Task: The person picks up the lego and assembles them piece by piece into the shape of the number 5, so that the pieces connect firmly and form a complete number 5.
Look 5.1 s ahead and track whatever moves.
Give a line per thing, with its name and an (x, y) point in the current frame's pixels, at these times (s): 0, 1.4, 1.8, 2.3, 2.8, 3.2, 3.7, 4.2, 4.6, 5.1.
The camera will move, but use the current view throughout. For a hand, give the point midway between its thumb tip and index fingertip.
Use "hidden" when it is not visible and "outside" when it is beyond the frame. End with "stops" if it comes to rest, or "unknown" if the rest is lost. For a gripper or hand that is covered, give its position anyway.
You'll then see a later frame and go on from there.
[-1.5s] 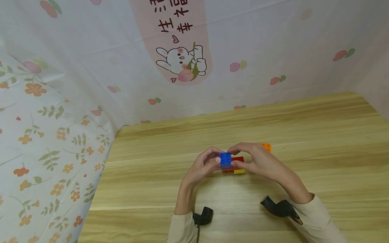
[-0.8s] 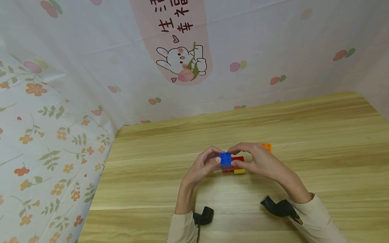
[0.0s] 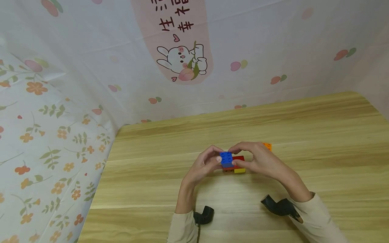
right hand: (233, 159) (233, 159) (233, 159) (234, 159) (235, 159) (235, 159) (236, 158) (258, 145) (268, 144) (269, 150)

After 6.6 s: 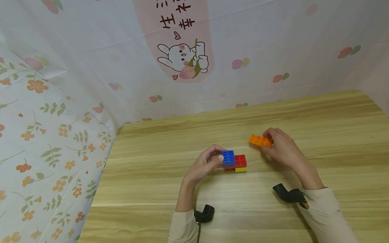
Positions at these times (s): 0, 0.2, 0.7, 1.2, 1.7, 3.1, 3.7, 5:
flat orange lego plate: (261, 141) (259, 139) (256, 137) (253, 139) (248, 143) (239, 153) (239, 153) (236, 155)
right hand: (266, 143) (265, 141) (262, 138) (256, 140) (251, 145) (240, 155) stops

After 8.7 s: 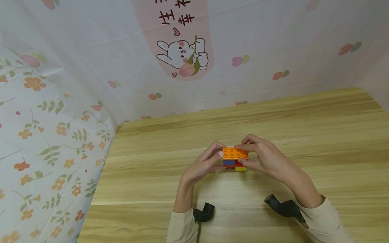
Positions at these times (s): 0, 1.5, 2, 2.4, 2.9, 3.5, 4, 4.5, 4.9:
blue square lego brick: (229, 162) (229, 162) (229, 162) (229, 162) (229, 162) (228, 148) stops
flat orange lego plate: (235, 153) (235, 153) (235, 153) (235, 153) (234, 151) (233, 138) stops
left hand: (228, 152) (219, 144) (219, 163) (222, 173) (224, 165) (227, 157) stops
right hand: (240, 157) (242, 154) (256, 170) (251, 176) (250, 167) (247, 156) stops

